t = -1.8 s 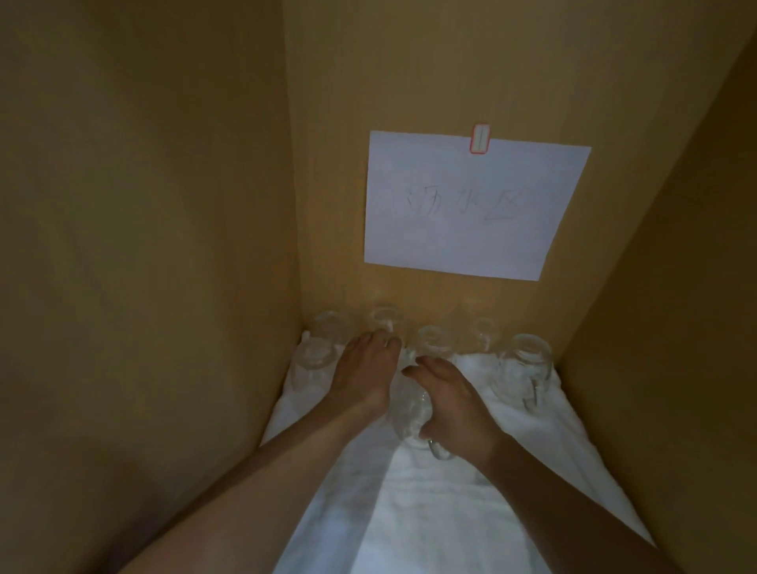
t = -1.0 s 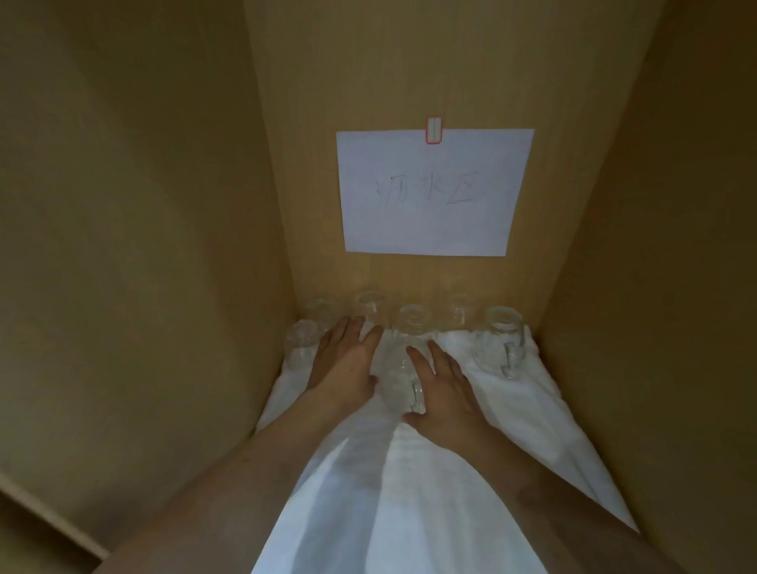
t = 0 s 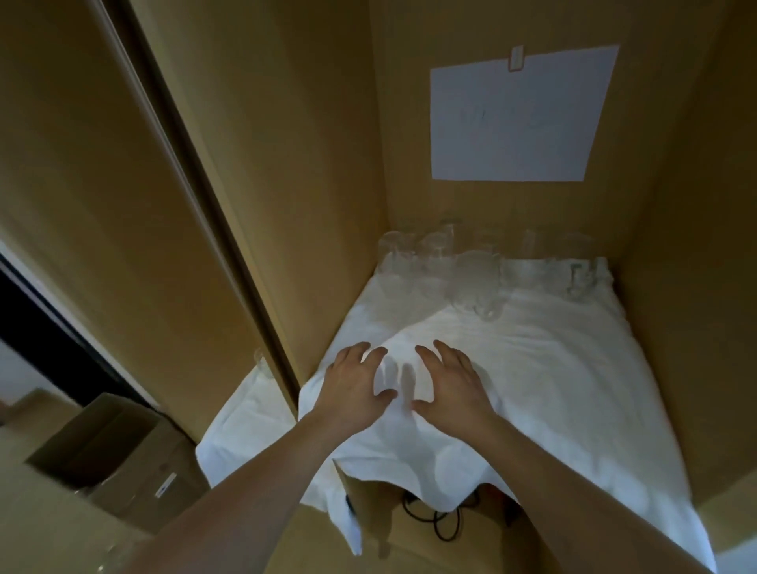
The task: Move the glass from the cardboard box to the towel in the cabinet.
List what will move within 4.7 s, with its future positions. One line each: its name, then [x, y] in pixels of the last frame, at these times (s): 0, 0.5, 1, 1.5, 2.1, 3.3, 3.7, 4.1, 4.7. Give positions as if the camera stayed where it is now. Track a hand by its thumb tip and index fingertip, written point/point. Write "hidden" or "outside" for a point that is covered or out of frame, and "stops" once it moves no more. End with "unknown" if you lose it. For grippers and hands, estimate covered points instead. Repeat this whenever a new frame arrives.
left hand: [396, 389]/[382, 345] [328, 435]/[325, 387] [171, 481]/[175, 430] [120, 488]/[120, 448] [121, 421]/[120, 394] [243, 367]/[255, 347] [278, 383]/[283, 366] [312, 400]/[310, 380] [319, 399]/[313, 384]
right hand: [409, 397]/[420, 343] [344, 448]/[366, 389] [192, 510]/[220, 442] [138, 518]/[168, 452] [135, 444]/[164, 399] [244, 396]/[279, 381] [291, 406]/[321, 403] [320, 421]/[357, 427] [326, 414]/[361, 417]

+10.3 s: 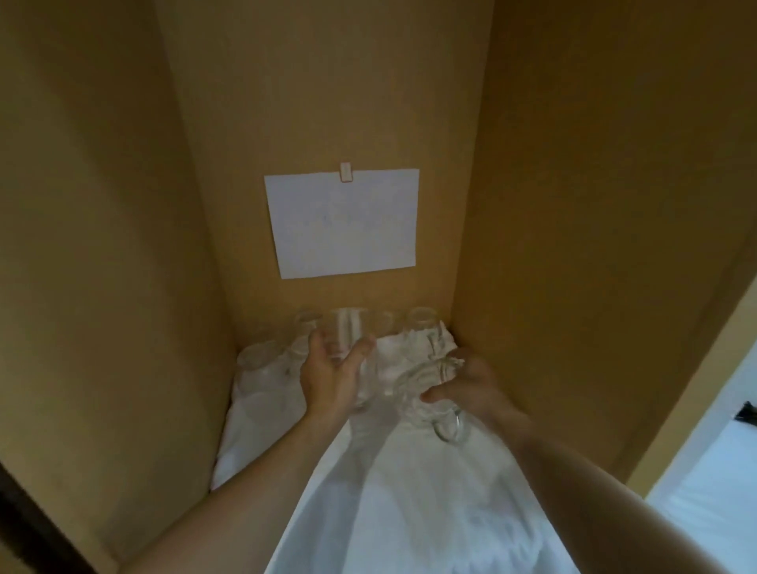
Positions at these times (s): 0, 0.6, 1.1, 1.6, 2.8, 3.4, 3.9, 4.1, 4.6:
tall clear glass: [350, 355] [343, 352] [359, 359] [387, 345] [469, 342] [443, 346] [438, 350] [434, 352] [443, 356]
dimpled glass mug: [431, 392] [405, 369] [395, 367] [420, 366] [405, 362] stops
left hand: [372, 334]/[340, 335] [365, 328]/[326, 327] [381, 337]/[342, 334] [415, 331]/[372, 324] [419, 360]/[397, 345] [400, 365]/[385, 336] [395, 383]/[385, 351] [391, 381]/[383, 350] [383, 411]/[372, 375]
right hand: [417, 398]/[439, 364] [395, 372]/[407, 332] [383, 365]/[399, 333] [420, 347]/[420, 342] [471, 340]/[492, 331] [438, 371]/[432, 331] [433, 367]/[428, 323] [431, 369]/[430, 319] [406, 408]/[414, 350]

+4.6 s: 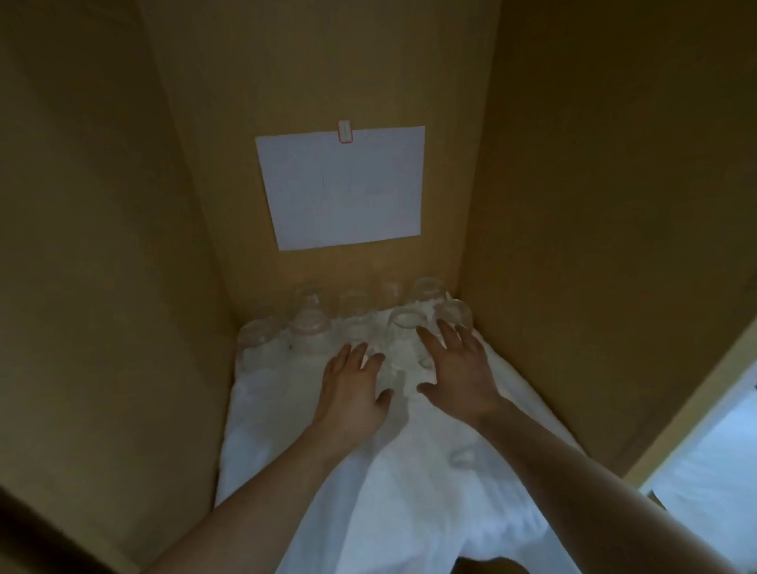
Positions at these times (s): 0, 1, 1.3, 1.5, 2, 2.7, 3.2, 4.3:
left hand: [392, 384]/[379, 348] [420, 494]/[401, 441] outside/[433, 506] outside outside outside outside outside/[96, 550]
right hand: [415, 381]/[422, 322] [442, 517]/[450, 440] outside/[484, 499] outside/[451, 546] outside outside outside outside/[177, 568]

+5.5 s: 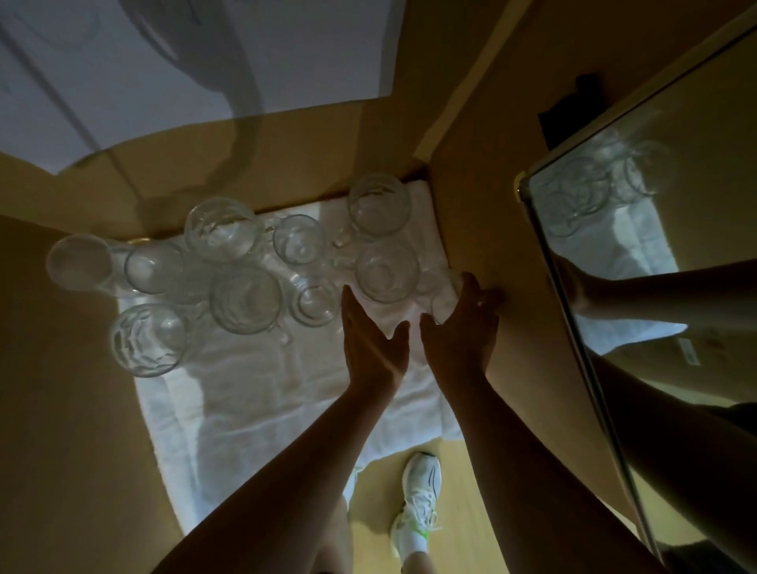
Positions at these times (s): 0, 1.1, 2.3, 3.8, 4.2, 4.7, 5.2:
dimpled glass mug: [388, 270] [394, 311] outside hidden hidden hidden hidden
tall clear glass: [452, 298] [468, 376] outside hidden hidden hidden hidden
left hand: [404, 324]/[344, 291] [427, 338]/[363, 313] outside unknown
right hand: [423, 314]/[471, 272] [431, 388]/[484, 364] outside/[538, 553] unknown

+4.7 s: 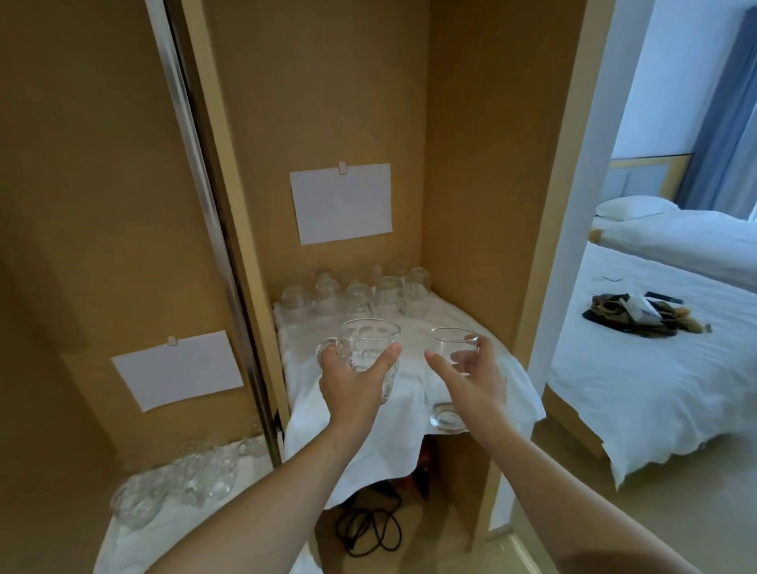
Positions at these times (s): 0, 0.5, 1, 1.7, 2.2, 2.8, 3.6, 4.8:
dimpled glass mug: [369, 359] [349, 334] [331, 339] [332, 348] [328, 355] [335, 323] [302, 324] [315, 328]
tall clear glass: [451, 378] [407, 335] [381, 328] [377, 327] [377, 332] [375, 303] [346, 311] [344, 309]
left hand: [398, 343]/[344, 338] [372, 322]/[323, 326] [354, 332]/[310, 340] [358, 341]/[304, 361] [347, 361]/[303, 370] [344, 336]/[322, 328] [316, 330]/[321, 326] [326, 333]/[310, 300]
right hand: [427, 350]/[460, 338] [387, 317]/[416, 306] [363, 325]/[387, 307] [372, 353]/[381, 317] [378, 361]/[381, 324] [376, 325]/[377, 291] [348, 318]/[332, 289] [341, 318]/[330, 282]

